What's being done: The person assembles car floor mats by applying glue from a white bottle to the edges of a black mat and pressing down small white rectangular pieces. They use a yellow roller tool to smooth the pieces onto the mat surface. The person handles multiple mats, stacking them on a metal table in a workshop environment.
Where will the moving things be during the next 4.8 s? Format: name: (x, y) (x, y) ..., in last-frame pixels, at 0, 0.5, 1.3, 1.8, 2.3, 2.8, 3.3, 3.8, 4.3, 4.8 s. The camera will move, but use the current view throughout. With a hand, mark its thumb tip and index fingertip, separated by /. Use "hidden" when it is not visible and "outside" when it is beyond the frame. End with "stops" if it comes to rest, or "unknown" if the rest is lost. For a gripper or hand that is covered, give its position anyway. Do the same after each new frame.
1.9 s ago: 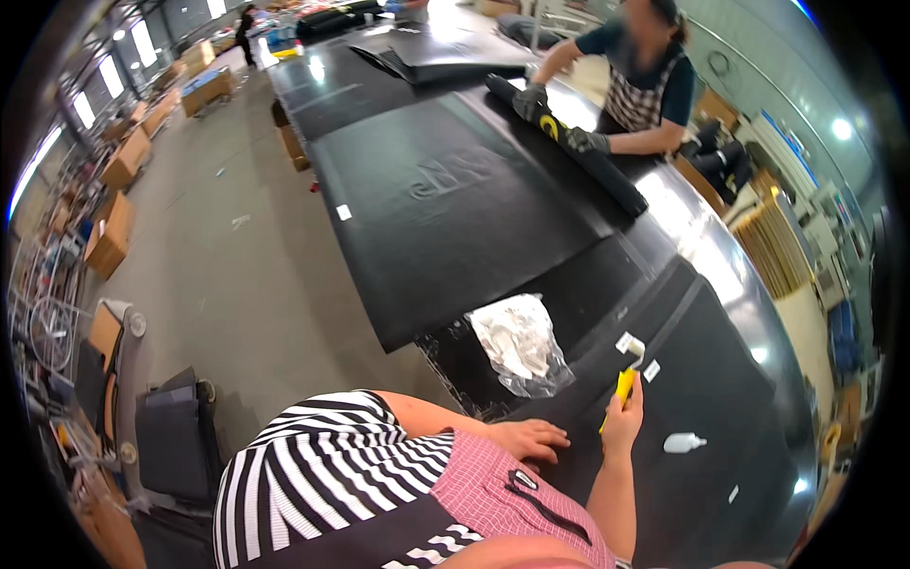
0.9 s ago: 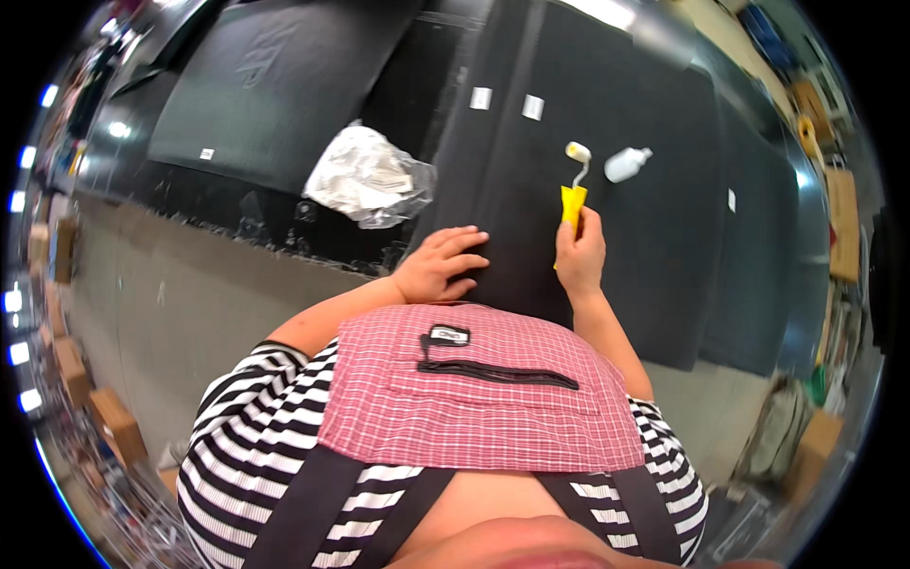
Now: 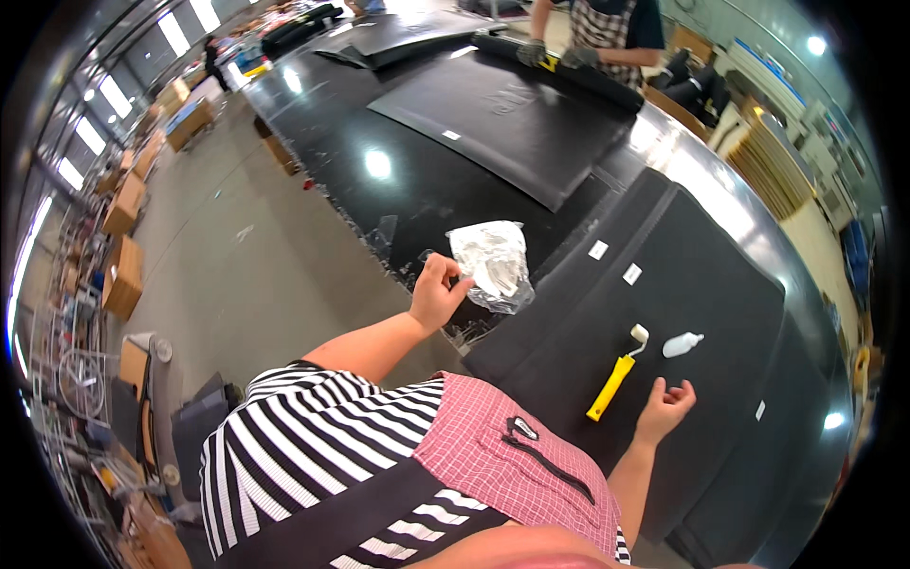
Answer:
small roller with yellow handle: (619, 374) (619, 374) (619, 374) (619, 374) (619, 374) (619, 374) (598, 344) (416, 251) stops
white glue bottle: (681, 344) (685, 343) (679, 418) (677, 409) (692, 434) (681, 416) (643, 387) (532, 244) stops
left hand: (470, 281)/(455, 272) (484, 282)/(457, 266) (465, 302)/(453, 284) (463, 309)/(450, 283) (524, 361)/(532, 335) (583, 370)/(575, 365) (585, 373)/(586, 346) (417, 269)/(408, 253) (482, 348)/(480, 331) (512, 325)/(508, 335)
right hand: (661, 380)/(682, 381) (670, 338)/(687, 336) (670, 408)/(689, 409) (666, 403)/(678, 404) (679, 426)/(690, 428) (656, 410)/(668, 405) (628, 385)/(642, 375) (531, 250)/(537, 243) (687, 365)/(700, 358) (704, 474)/(695, 482)

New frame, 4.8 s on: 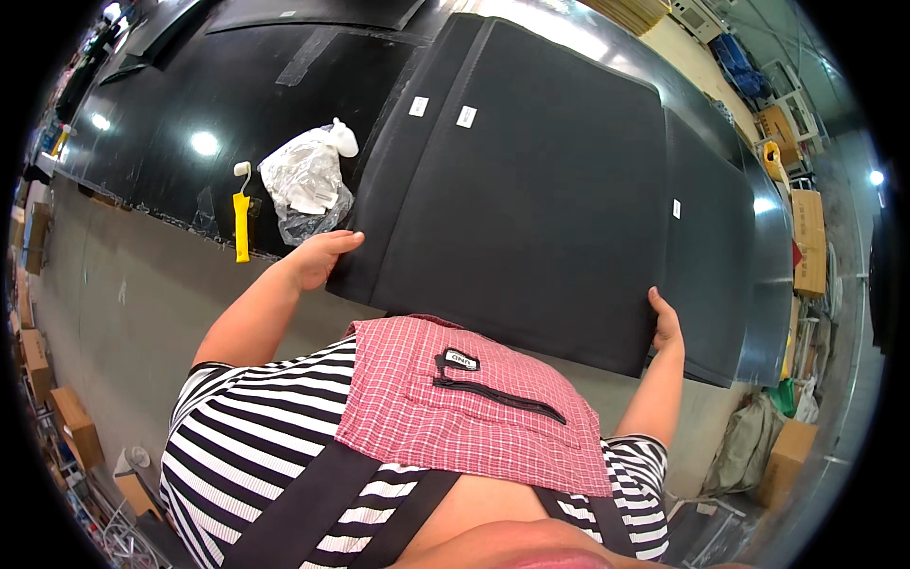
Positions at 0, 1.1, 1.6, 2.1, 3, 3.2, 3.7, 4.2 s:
folded black mats with white labels: (519, 192) (523, 191) (536, 180) (593, 195) (700, 275) (702, 276) (726, 289) (691, 271)
left hand: (360, 229)/(367, 239) (356, 206)/(369, 209) (377, 172)/(388, 178) (381, 141)/(394, 149) (655, 249)/(654, 255) (644, 246)/(647, 252) (681, 207)/(682, 212) (635, 220)/(634, 223)
right hand: (646, 289)/(641, 299) (644, 265)/(630, 268) (647, 248)/(635, 250) (689, 248)/(686, 246) (738, 307)/(749, 312) (741, 306)/(750, 311) (782, 305)/(777, 303) (736, 287)/(738, 290)

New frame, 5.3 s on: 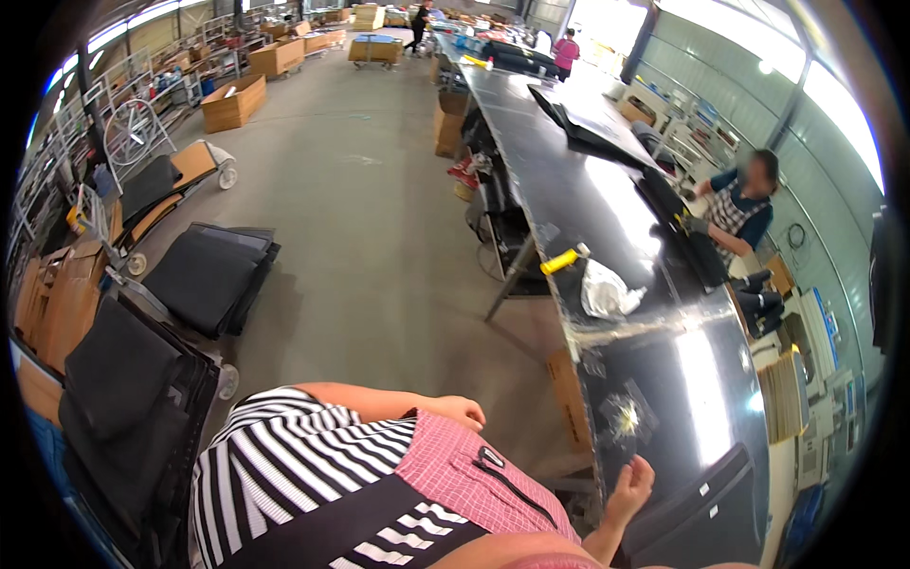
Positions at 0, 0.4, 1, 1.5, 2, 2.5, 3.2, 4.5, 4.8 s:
stack of folded black mats with mesh faces: (210, 275) (210, 275) (210, 275) (210, 275) (212, 277) (200, 259) (208, 261) (207, 224) (205, 207)
left hand: (480, 431)/(480, 425) (386, 342)/(388, 343) (268, 313)/(271, 318) (218, 330)/(219, 336) (204, 328)/(204, 345) (172, 270)/(180, 280) (185, 309)/(193, 326) (184, 278)/(184, 290) (174, 263)/(173, 275)
right hand: (627, 468)/(637, 458) (491, 336)/(491, 324) (356, 237)/(353, 234) (342, 245)/(346, 245) (288, 260)/(292, 262) (269, 246)/(264, 277) (251, 228)/(256, 240) (252, 196)/(253, 203) (251, 183)/(251, 189)

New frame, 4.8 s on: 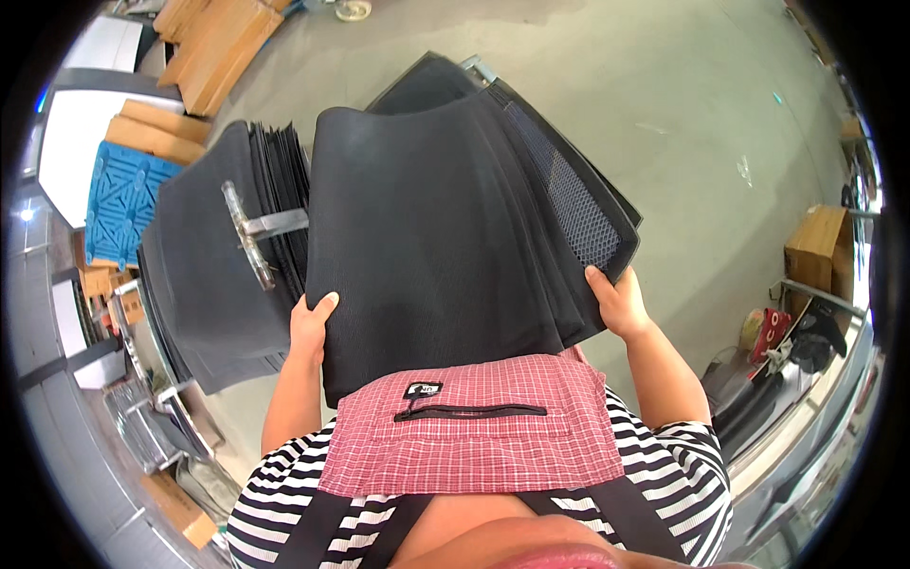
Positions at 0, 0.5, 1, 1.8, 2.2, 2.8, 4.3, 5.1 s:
stack of folded black mats with mesh faces: (455, 235) (523, 378) outside outside outside outside outside outside
left hand: (334, 296)/(331, 289) (328, 346)/(329, 307) (459, 565)/(479, 546) outside outside outside outside outside
right hand: (592, 267)/(582, 262) (579, 484)/(599, 462) outside outside outside outside outside outside

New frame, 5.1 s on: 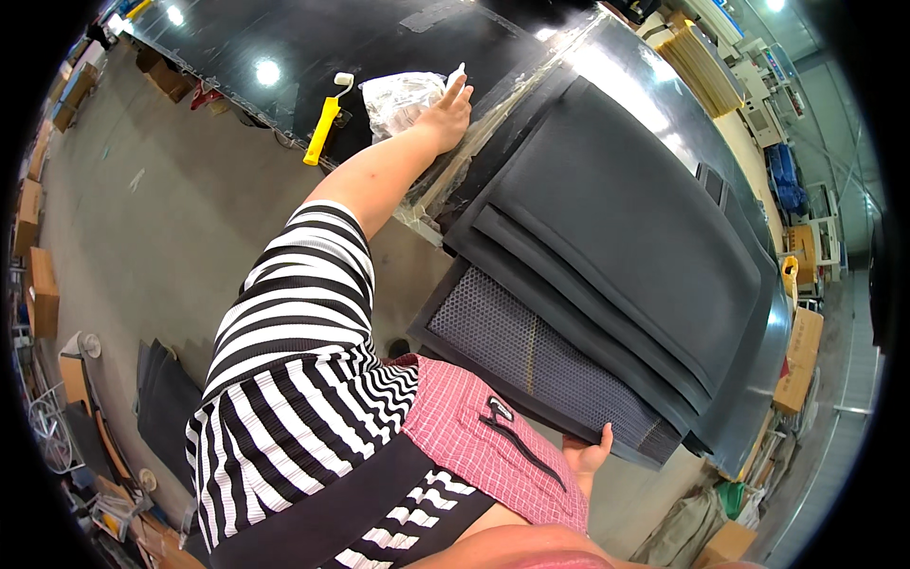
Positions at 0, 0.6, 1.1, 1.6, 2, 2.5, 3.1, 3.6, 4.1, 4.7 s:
white glue bottle: (455, 83) (404, 53) (412, 60) stops
clear plastic bag of white pieces: (401, 104) (357, 74) (371, 82) stops
stack of folded black mats with mesh faces: (597, 277) (600, 274) (616, 296) (635, 324) (648, 322) (628, 293) (686, 337) (743, 202) (607, 200) (616, 194)
left hand: (456, 123)/(462, 106) (408, 92)/(422, 84) (397, 271)/(405, 276) (369, 332)/(414, 304) (467, 352)/(472, 330) (494, 349)/(498, 342) (555, 362)/(553, 336) outside (538, 169)/(532, 138) (567, 129)/(578, 148)
right hand: (612, 426)/(598, 410) (611, 428)/(599, 410) (637, 467)/(626, 442) (693, 460)/(671, 431) (724, 401)/(693, 392) (740, 312)/(721, 308) (761, 403)/(755, 392) (747, 401)/(739, 390) (595, 348)/(584, 345) (541, 230)/(578, 189)

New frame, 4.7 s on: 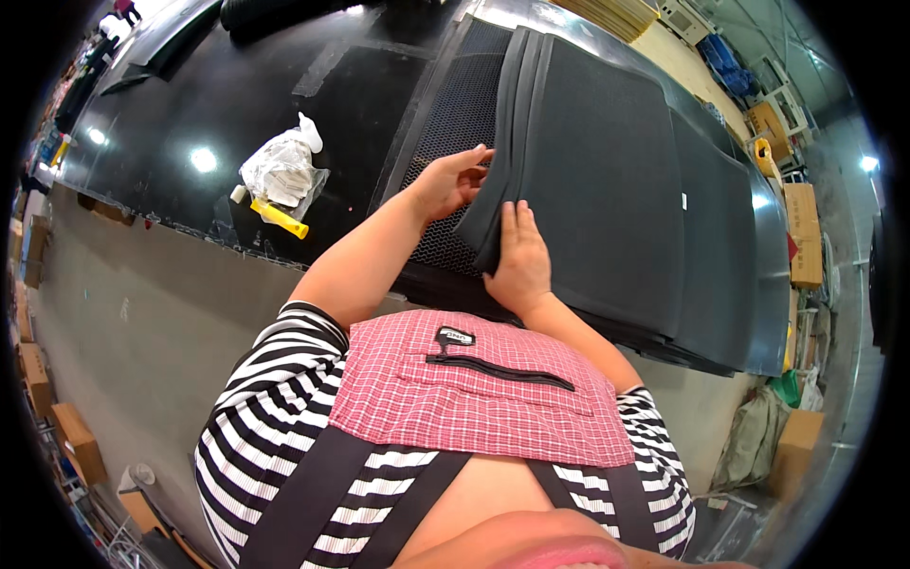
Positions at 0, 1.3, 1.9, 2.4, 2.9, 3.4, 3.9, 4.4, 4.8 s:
stack of folded black mats with mesh faces: (555, 192) (582, 219) (539, 191) (545, 207) (543, 206) (557, 171) (558, 186) (556, 191) (573, 165)
left hand: (483, 146)/(502, 157) (363, 266)/(354, 244) (376, 263)/(371, 247) (371, 266)/(368, 249) (370, 269)/(367, 251) (376, 270)/(372, 252) (384, 272)/(380, 253) (377, 274)/(372, 254) (377, 277)/(371, 258)
right hand: (494, 255)/(514, 203) (825, 209)/(827, 197) (548, 164)/(550, 172) (861, 285)/(846, 267) (866, 252)/(854, 249) (466, 245)/(477, 221) (795, 236)/(791, 207) (860, 267)/(861, 255) (687, 166)/(681, 155)

